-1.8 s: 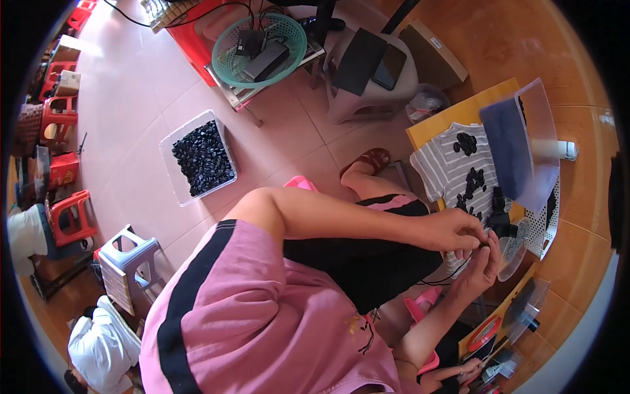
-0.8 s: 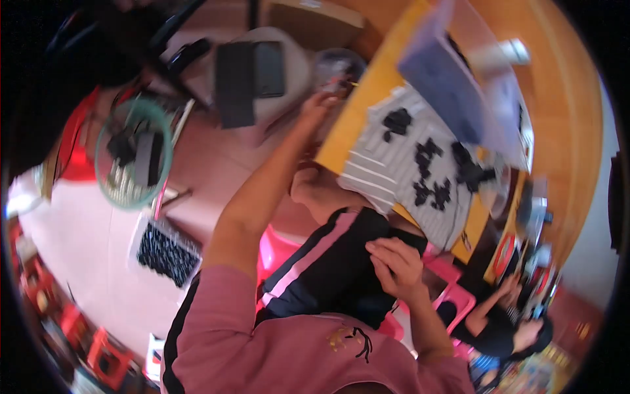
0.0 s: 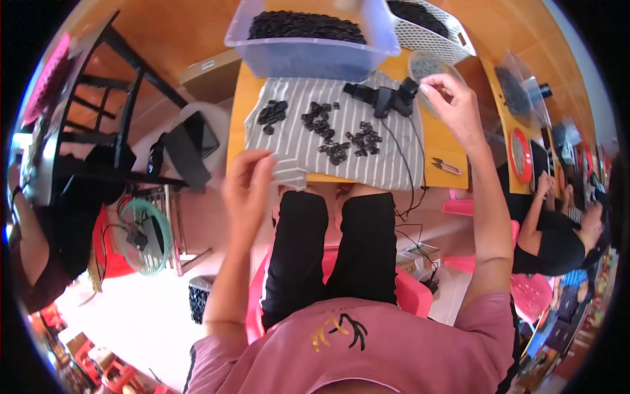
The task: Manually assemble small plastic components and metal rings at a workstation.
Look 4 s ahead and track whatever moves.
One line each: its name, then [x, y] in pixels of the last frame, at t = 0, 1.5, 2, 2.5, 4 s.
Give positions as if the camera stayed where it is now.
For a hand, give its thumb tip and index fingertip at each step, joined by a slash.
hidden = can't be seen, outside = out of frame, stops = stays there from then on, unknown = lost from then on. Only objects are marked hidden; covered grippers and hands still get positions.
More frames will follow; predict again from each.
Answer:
small black plastic clip base: hidden hidden [363, 112] [376, 116] [399, 150]
left hand: [264, 163]/[263, 157] [321, 111]/[321, 109] [361, 116]/[360, 114] [376, 117]/[376, 113] [397, 152]/[399, 145]
right hand: [425, 90]/[425, 88] [342, 98]/[345, 98] [373, 113]/[370, 115] [388, 128]/[390, 125] [447, 95]/[446, 92]

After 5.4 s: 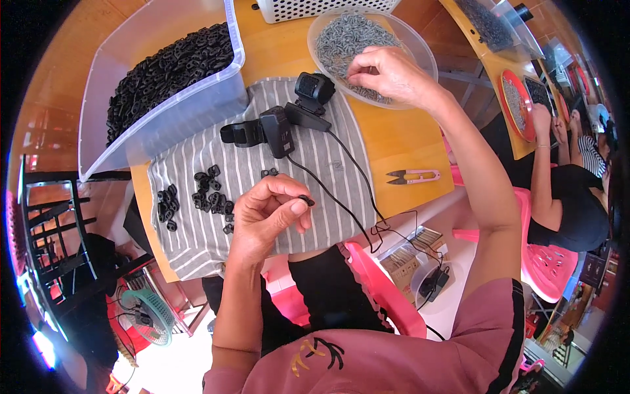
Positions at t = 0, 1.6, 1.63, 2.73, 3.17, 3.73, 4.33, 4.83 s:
small black plastic clip base: [306, 200] hidden hidden [290, 187] [275, 187] [250, 178] [238, 182] [251, 180]
small metal spring ring: hidden hidden hidden [359, 89] [330, 127] [266, 176] [254, 183] [267, 179]
right hand: [355, 78]/[357, 72] [354, 64]/[358, 62] [355, 62]/[359, 60] [373, 83]/[356, 79] [341, 123]/[324, 118] [271, 179]/[264, 169] [261, 183]/[256, 175] [274, 175]/[272, 169]

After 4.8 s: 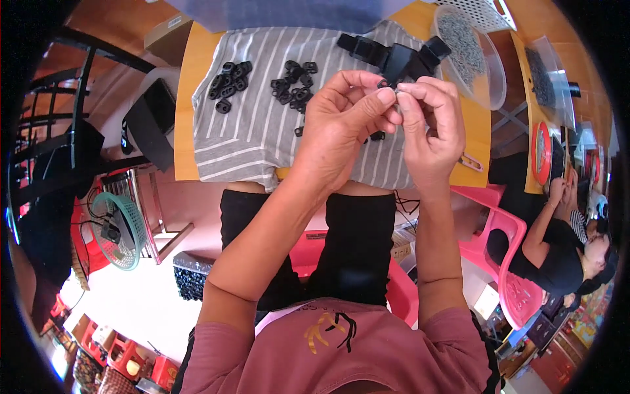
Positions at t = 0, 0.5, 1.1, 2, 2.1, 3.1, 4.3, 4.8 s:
small black plastic clip base: [385, 86] hidden hidden hidden hidden [367, 137] [401, 343] [370, 364]
small metal spring ring: [398, 93] [500, 75] hidden hidden hidden [384, 135] [413, 350] [380, 362]
left hand: [386, 90]/[382, 82] [494, 68]/[487, 57] [483, 64]/[483, 60] [480, 64]/[474, 64] [487, 70]/[484, 66] [370, 147]/[371, 131] [388, 353]/[398, 333] [358, 371]/[368, 353]
right hand: [406, 93]/[411, 87] [502, 83]/[502, 81] [493, 70]/[487, 68] [500, 78]/[496, 78] [507, 82]/[500, 83] [391, 128]/[397, 130] [425, 353]/[429, 346] [391, 368]/[393, 357]

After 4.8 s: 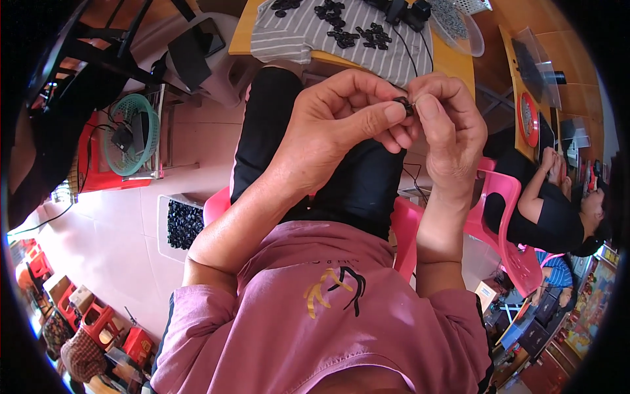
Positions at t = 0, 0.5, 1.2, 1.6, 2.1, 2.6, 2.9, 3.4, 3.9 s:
small black plastic clip base: [404, 106] [432, 117] [446, 113] [442, 108] [425, 90] [425, 92] [427, 95] [415, 84] [418, 84]
small metal spring ring: [412, 104] [439, 117] [452, 114] [447, 108] [430, 92] [432, 91] [432, 95] [419, 87] [424, 86]
left hand: [394, 106]/[398, 95] [426, 119]/[428, 108] [440, 114]/[443, 107] [436, 109]/[438, 100] [422, 91]/[424, 84] [419, 88]/[423, 83] [422, 94]/[423, 87] [415, 87]/[414, 79] [412, 80]/[414, 78]
right hand: [424, 97]/[421, 93] [452, 114]/[449, 107] [463, 114]/[462, 110] [457, 108]/[458, 105] [441, 92]/[439, 90] [444, 94]/[441, 82] [440, 97]/[446, 91] [425, 87]/[428, 87] [437, 87]/[441, 80]

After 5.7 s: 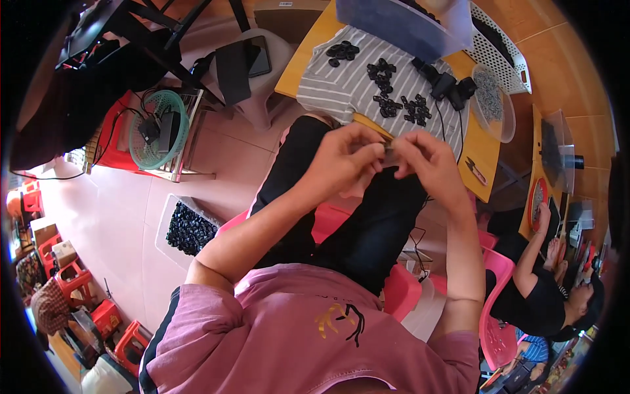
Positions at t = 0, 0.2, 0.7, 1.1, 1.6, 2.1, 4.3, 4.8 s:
small black plastic clip base: [385, 147] [359, 128] [342, 122] [342, 121] [343, 122] [356, 111] [363, 124] [380, 118]
small metal spring ring: [389, 148] [364, 127] [348, 121] [347, 122] [348, 121] hidden [368, 124] [385, 118]
black oval plastic piece: [334, 63] [334, 63] [336, 63] [337, 63] [343, 60] [376, 85] hidden hidden
small black square plastic piece: hidden hidden hidden hidden hidden hidden [399, 70] [411, 87]
left hand: [383, 153]/[384, 149] [356, 130]/[357, 126] [338, 124]/[340, 121] [339, 123]/[341, 120] [340, 124]/[342, 121] [352, 114]/[354, 107] [358, 126]/[358, 121] [375, 119]/[378, 115]
right hand: [405, 141]/[401, 146] [371, 80]/[370, 78] [334, 65]/[339, 57] [336, 67]/[342, 62] [343, 61]/[345, 57] [383, 89]/[379, 74] [401, 70]/[403, 65] [422, 84]/[417, 78]

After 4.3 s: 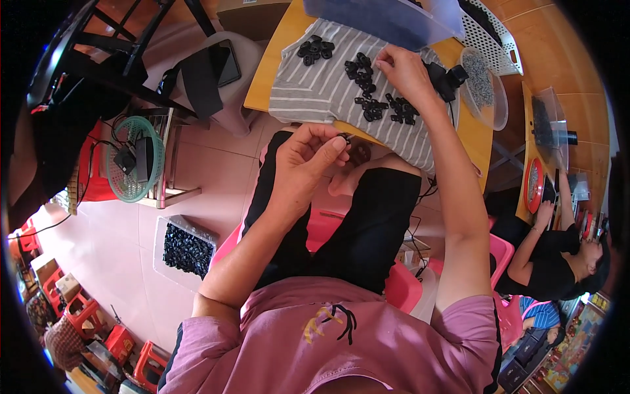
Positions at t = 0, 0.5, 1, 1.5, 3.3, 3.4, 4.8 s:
small black plastic clip base: [345, 139] [363, 132] [364, 141] [354, 136] [431, 194] stops
small metal spring ring: [349, 138] [368, 131] hidden hidden [437, 195] [438, 195] [437, 203]
small black square plastic piece: [378, 63] [396, 89] [373, 64] hidden hidden hidden hidden
small black plastic clip cap: hidden hidden hidden [376, 55] [444, 184] [445, 184] [448, 195]
left hand: [339, 142]/[338, 134] [358, 135]/[360, 129] [359, 144]/[360, 136] [350, 139]/[350, 131] [427, 200]/[429, 187] stops
right hand: [381, 62]/[382, 57] [408, 86]/[402, 78] [376, 63]/[376, 55] [378, 59]/[378, 52] [449, 193]/[454, 175] [450, 192]/[454, 174] [458, 204]/[457, 186]

